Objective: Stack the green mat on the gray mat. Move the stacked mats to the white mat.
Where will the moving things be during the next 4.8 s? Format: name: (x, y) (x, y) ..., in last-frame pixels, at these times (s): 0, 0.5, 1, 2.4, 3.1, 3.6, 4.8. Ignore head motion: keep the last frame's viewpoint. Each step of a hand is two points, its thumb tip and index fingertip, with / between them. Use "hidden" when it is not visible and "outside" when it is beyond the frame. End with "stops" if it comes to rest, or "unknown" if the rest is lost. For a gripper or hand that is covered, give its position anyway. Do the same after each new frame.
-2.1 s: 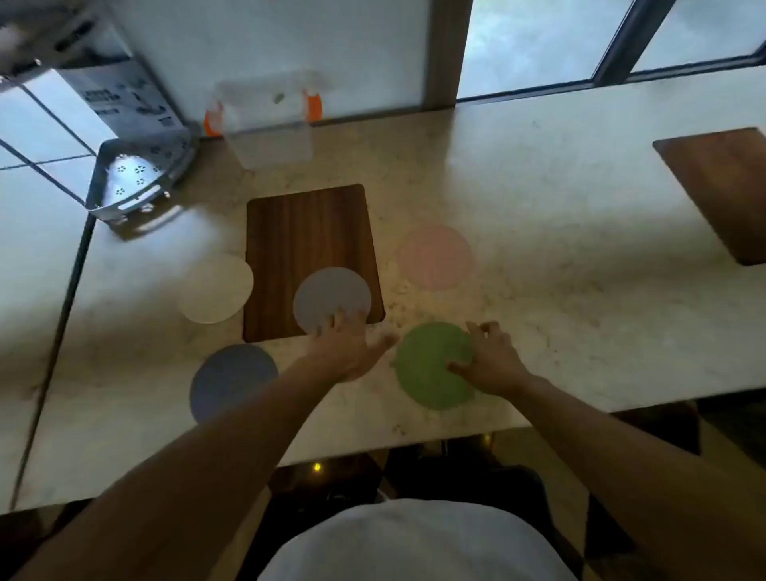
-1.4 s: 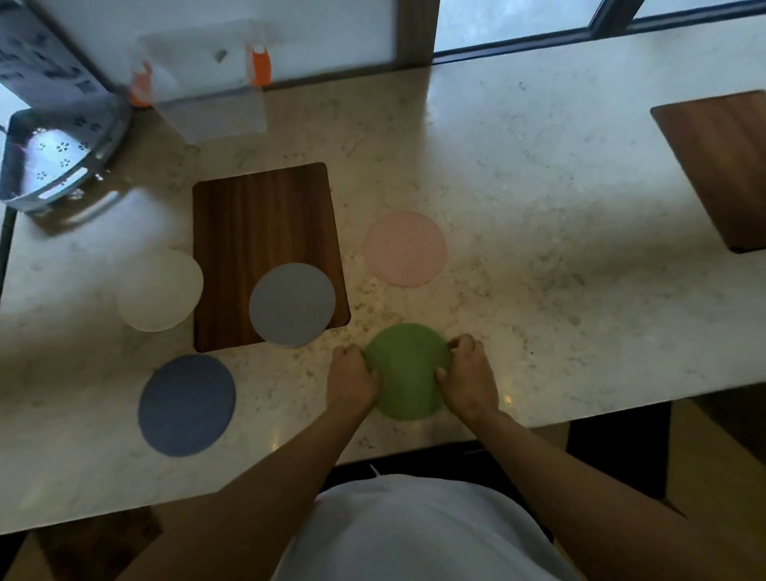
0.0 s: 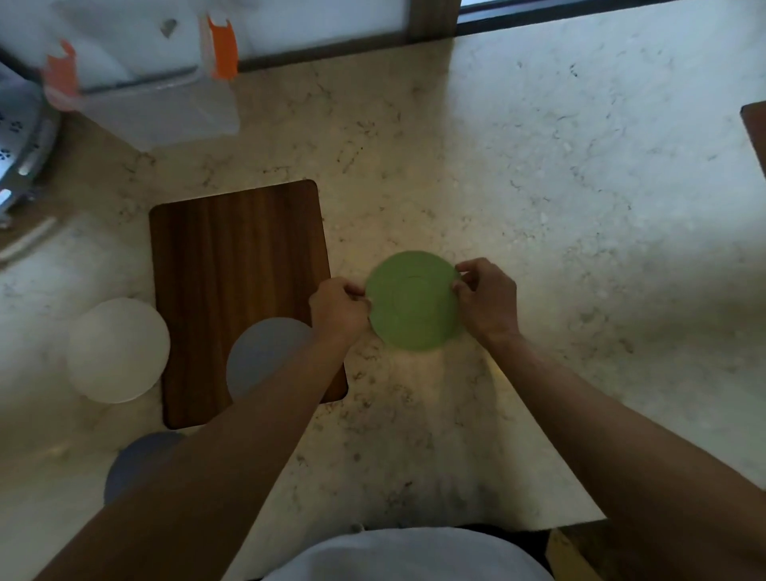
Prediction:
green round mat: (414, 301) (414, 301) (407, 312) (273, 374) (270, 376) (232, 410) (147, 503)
left hand: (365, 301)/(365, 294) (368, 300)/(370, 297) (360, 304)/(355, 299) (219, 382)/(234, 387) (222, 381)/(222, 371) (172, 429)/(183, 414) (97, 531)/(110, 518)
right hand: (458, 280)/(459, 268) (462, 281)/(459, 282) (453, 292)/(454, 283) (314, 340)/(311, 341) (312, 346)/(310, 360) (265, 375)/(269, 372) (185, 457)/(186, 453)

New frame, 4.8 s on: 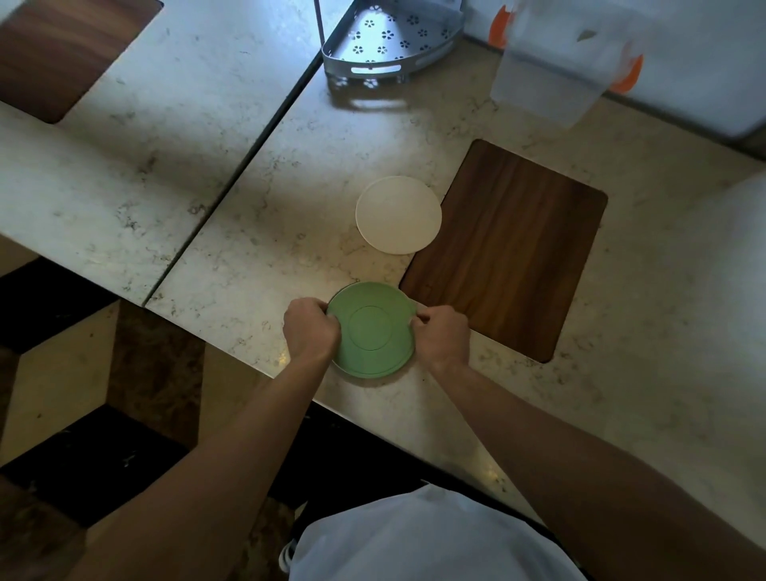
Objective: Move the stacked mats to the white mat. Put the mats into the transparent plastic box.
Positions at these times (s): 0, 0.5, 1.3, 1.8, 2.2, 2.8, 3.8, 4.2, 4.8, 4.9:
green round mat: (371, 329) (370, 329) (393, 245) (401, 205) (402, 205) (402, 206) (481, 207) (543, 137) outside outside
left hand: (328, 322)/(336, 321) (327, 324)/(336, 324) (356, 232)/(358, 228) (358, 203)/(368, 192) (357, 203)/(367, 206) (366, 197)/(373, 197) (452, 172)/(443, 175) (497, 105)/(491, 106) outside outside
right hand: (417, 317)/(412, 316) (409, 319)/(413, 315) (431, 236)/(434, 231) (439, 198)/(441, 196) (441, 201)/(437, 213) (439, 206)/(438, 220) (518, 199)/(515, 198) (581, 122)/(580, 123) outside outside

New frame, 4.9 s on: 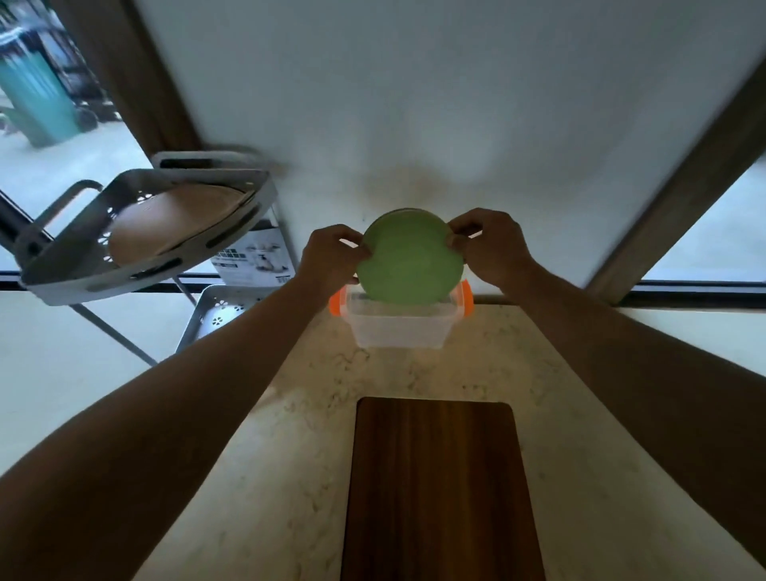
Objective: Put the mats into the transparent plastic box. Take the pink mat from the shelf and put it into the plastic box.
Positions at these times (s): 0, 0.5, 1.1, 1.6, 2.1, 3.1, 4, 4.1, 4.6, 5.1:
green round mat: (409, 256) (401, 267) (402, 276) (401, 276) (393, 276) stops
pink lettered mat with hanging tab: (174, 222) (174, 222) (174, 222) (174, 222) (174, 222) (174, 222) (176, 217) (175, 216) (167, 161) (258, 202)
left hand: (367, 257)/(366, 248) (366, 268)/(368, 264) (367, 265)/(366, 264) (366, 261)/(362, 265) (355, 257)/(348, 251) (114, 276)/(109, 259) (173, 238)/(181, 237) (171, 235)/(179, 235) (120, 182)/(133, 196) (199, 185)/(231, 193)
right hand: (451, 238)/(447, 230) (437, 260)/(431, 253) (433, 264)/(432, 259) (433, 259)/(434, 255) (405, 270)/(411, 256) (218, 247)/(234, 251) (196, 215)/(222, 232) (194, 213)/(215, 230) (146, 158)/(153, 174) (228, 127)/(236, 140)

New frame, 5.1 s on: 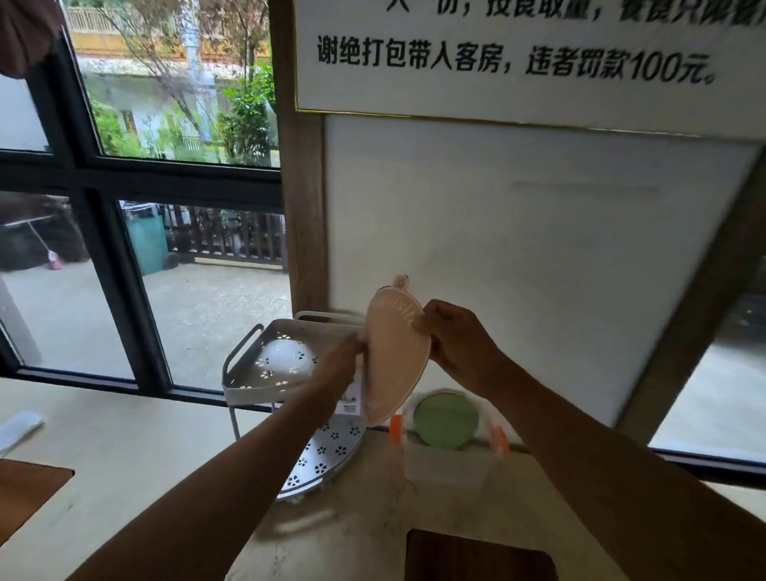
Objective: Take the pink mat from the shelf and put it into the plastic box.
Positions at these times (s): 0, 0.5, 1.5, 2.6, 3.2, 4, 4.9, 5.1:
pink lettered mat with hanging tab: (395, 355) (472, 406) (461, 395) (451, 419) (451, 419) (449, 417) (450, 422) (449, 424)
left hand: (365, 342)/(377, 347) (408, 372)/(418, 373) (430, 374)/(427, 374) (422, 396)/(423, 393) (425, 399)/(424, 396) (424, 395)/(423, 394) (427, 404)/(424, 396) (429, 403)/(421, 387)
right hand: (414, 324)/(427, 333) (507, 364)/(524, 371) (485, 379)/(492, 381) (475, 400)/(475, 398) (476, 400)/(477, 399) (473, 402)/(474, 402) (476, 405)/(477, 402) (480, 409)/(480, 394)

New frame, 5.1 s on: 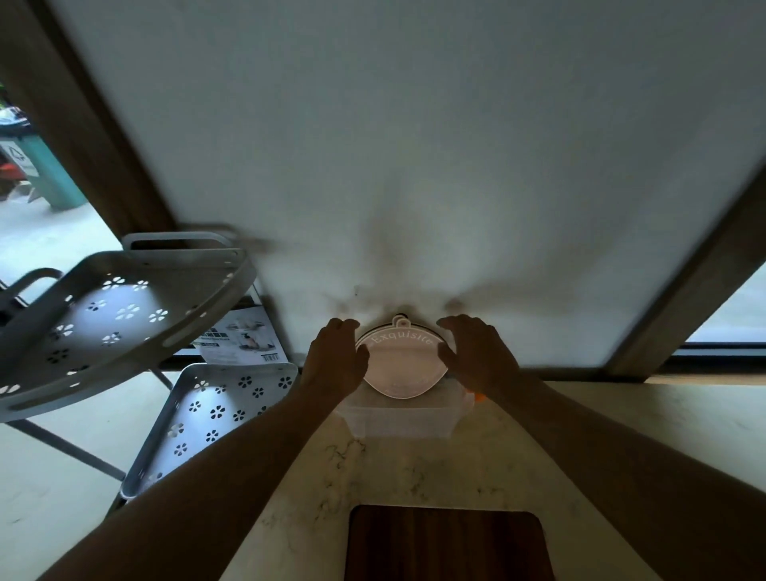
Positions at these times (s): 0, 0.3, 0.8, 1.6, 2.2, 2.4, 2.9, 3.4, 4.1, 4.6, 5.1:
left hand: (365, 344)/(355, 322) (355, 337)/(342, 302) (323, 408)/(286, 311) outside/(244, 455) (334, 436)/(301, 370) (348, 396)/(320, 352) (366, 361)/(353, 329) (370, 346)/(371, 333) (369, 343)/(367, 344) (369, 340)/(367, 340) (368, 331)/(369, 329)
right hand: (439, 344)/(440, 321) (430, 349)/(446, 302) (446, 444)/(487, 315) outside/(567, 441) (442, 467)/(465, 393) (450, 408)/(463, 359) (434, 361)/(444, 328) (428, 346)/(431, 333) (430, 346)/(433, 340) (431, 345)/(433, 340) (432, 339)/(435, 333)

